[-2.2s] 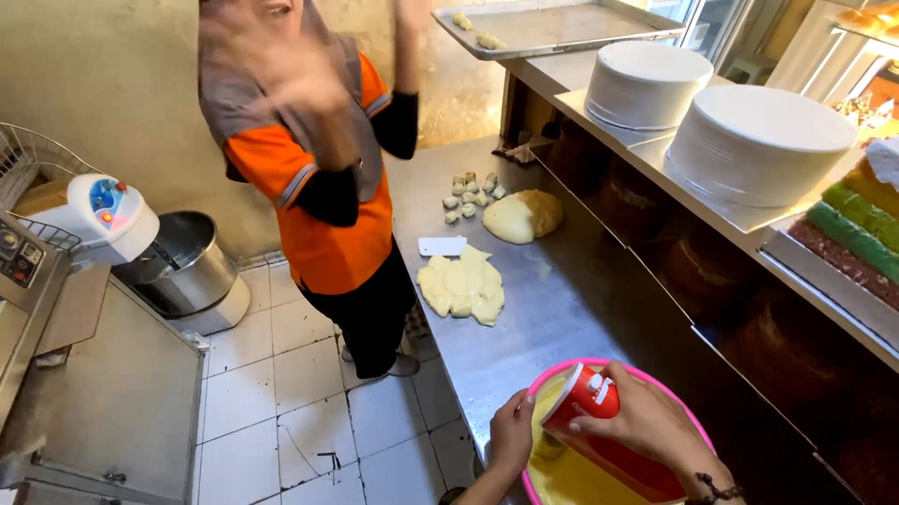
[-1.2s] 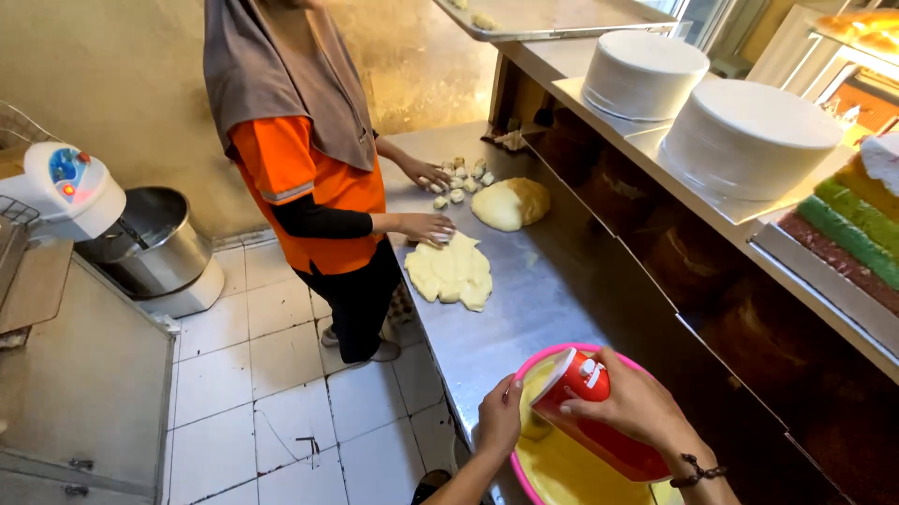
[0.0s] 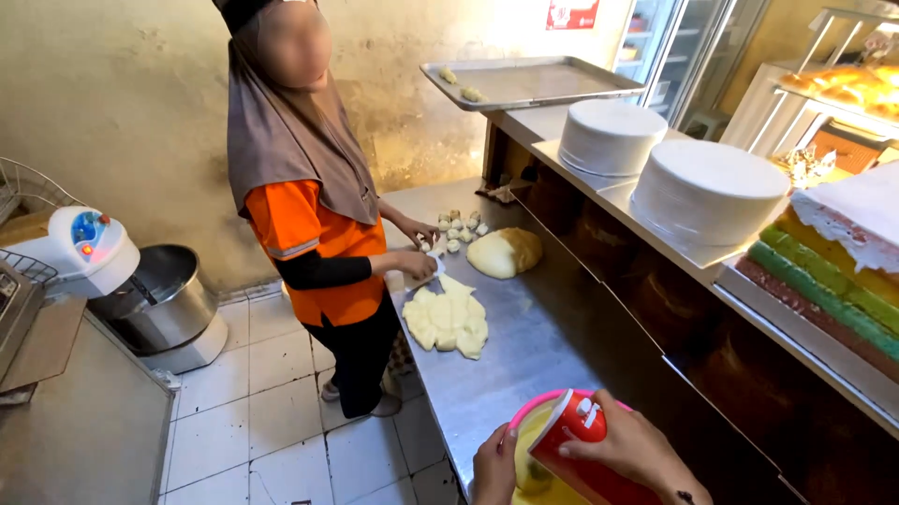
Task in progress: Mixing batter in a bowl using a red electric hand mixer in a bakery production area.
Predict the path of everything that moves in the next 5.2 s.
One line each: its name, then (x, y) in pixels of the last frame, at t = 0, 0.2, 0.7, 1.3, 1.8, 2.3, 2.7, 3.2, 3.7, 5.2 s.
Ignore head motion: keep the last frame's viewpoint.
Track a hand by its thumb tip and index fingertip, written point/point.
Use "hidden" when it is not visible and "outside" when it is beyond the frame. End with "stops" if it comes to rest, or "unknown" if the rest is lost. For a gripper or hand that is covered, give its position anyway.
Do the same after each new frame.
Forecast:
red electric hand mixer: (583, 452) (582, 450) (583, 445) (584, 452) (579, 453) (605, 474) (592, 466) hidden hidden (582, 445)
pink mixing bowl of yellow batter: (559, 477) (559, 475) (555, 468) (560, 473) (553, 477) outside outside outside outside (551, 475)
left hand: (510, 432)/(509, 427) (510, 432)/(510, 426) (508, 431)/(509, 425) (505, 435)/(506, 430) (497, 435)/(495, 427) (738, 398)/(742, 393) (605, 441)/(599, 451) outside outside/(841, 498) (505, 455)/(503, 442)
right hand: (565, 451)/(584, 410) (564, 451)/(585, 408) (567, 451)/(584, 406) (561, 454)/(583, 406) (558, 451)/(575, 407) (588, 467)/(602, 414) (583, 473)/(588, 427) unknown

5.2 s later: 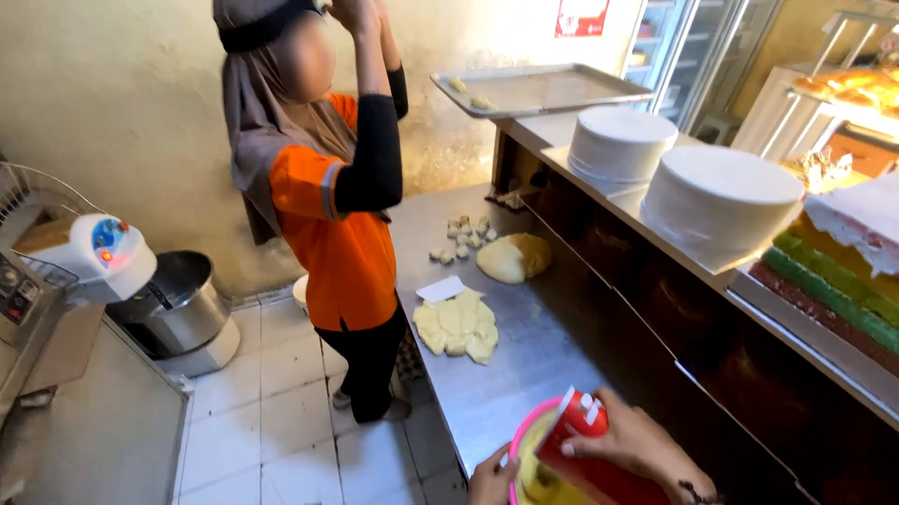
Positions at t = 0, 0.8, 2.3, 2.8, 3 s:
pink mixing bowl of yellow batter: (559, 480) (591, 501) (559, 472) (587, 491) (585, 490)

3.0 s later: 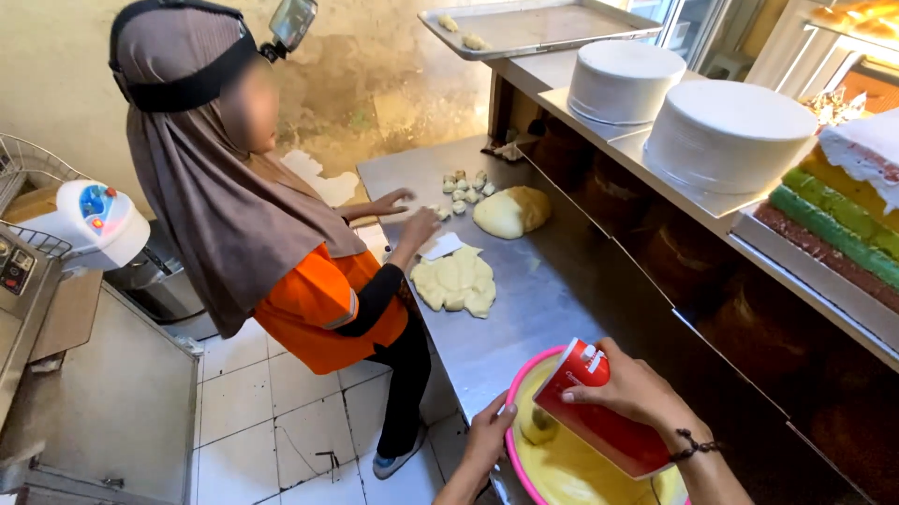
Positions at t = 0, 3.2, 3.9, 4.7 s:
red electric hand mixer: (597, 410) (621, 429) stops
pink mixing bowl of yellow batter: (583, 442) (597, 459) (577, 445) (581, 448)
left hand: (509, 410)/(509, 392) (545, 450)/(546, 439) (541, 426)/(544, 427) (543, 414)/(547, 414)
right hand: (568, 396)/(591, 360) (608, 425)/(623, 391) (612, 450)/(629, 407) (606, 441)/(621, 394)

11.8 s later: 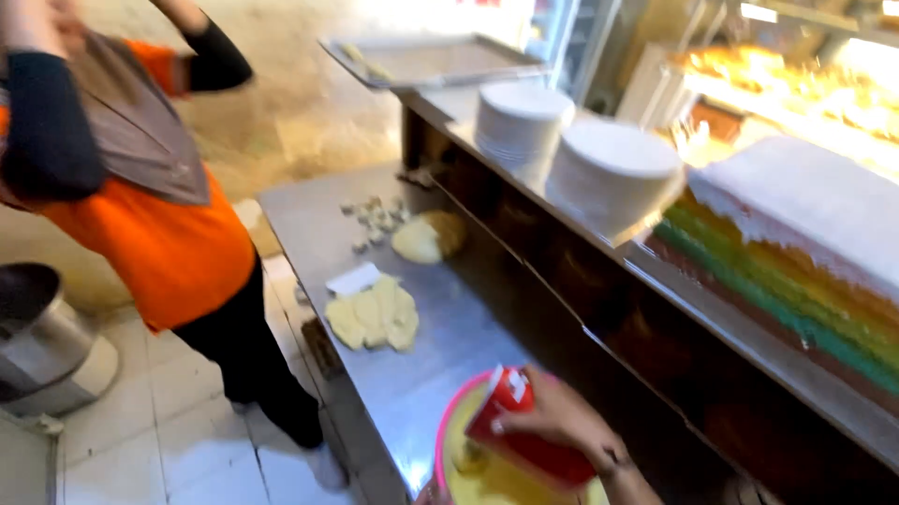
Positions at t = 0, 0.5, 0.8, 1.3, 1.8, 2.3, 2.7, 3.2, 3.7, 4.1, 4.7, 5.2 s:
red electric hand mixer: (523, 428) (521, 427) (516, 420) (513, 416) (512, 400) (510, 413) (515, 411) (523, 420) (536, 425) stops
pink mixing bowl of yellow batter: (513, 463) (516, 475) (514, 462) (515, 463) (517, 452) (510, 468) (514, 461) (529, 480) (524, 469) (522, 462) stops
left hand: (448, 492)/(441, 475) (442, 490)/(438, 465) (443, 483)/(432, 469) (428, 438)/(427, 425) (434, 425)/(437, 411) (432, 431)/(431, 420) (432, 426)/(434, 415) outside (455, 489)/(442, 473) (441, 459)/(437, 442) (442, 456)/(439, 440) (448, 419)/(449, 413)
right hand: (502, 431)/(513, 388) (496, 423)/(520, 385) (484, 416)/(514, 376) (496, 440)/(502, 377) (492, 420)/(507, 366) (485, 427)/(504, 374) (487, 424)/(508, 372) (493, 404)/(536, 382) (503, 414)/(542, 384) (511, 446)/(522, 387) (506, 440)/(525, 386) (499, 416)/(536, 384)

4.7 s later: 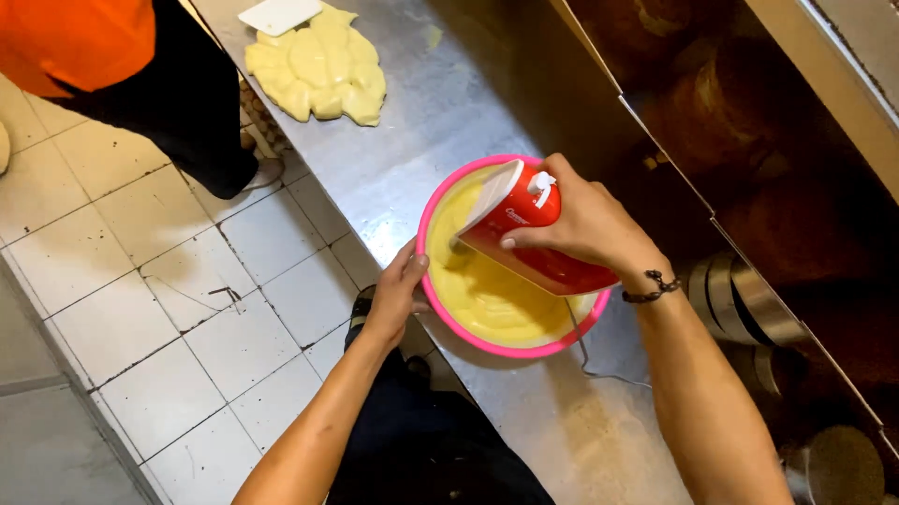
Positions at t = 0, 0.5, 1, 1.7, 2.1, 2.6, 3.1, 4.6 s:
red electric hand mixer: (531, 231) (537, 227) (522, 229) (538, 241) (544, 228) (532, 224) (531, 236) (573, 219)
pink mixing bowl of yellow batter: (514, 258) (513, 256) (515, 265) (520, 259) (522, 257) (522, 258) (523, 269) (545, 252)
left hand: (424, 255)/(419, 237) (430, 216)/(431, 209) (454, 186)/(457, 184) (442, 284)/(433, 273) (459, 314)/(437, 281) (439, 235)/(434, 216) (485, 179)/(487, 177) (448, 218)/(451, 209)
right hand: (505, 246)/(533, 179) (498, 218)/(547, 176) (512, 266)/(511, 188) (504, 223)/(561, 192) (516, 218)/(564, 182) (513, 245)/(527, 175) (523, 269)/(521, 195) (544, 195)/(591, 168)

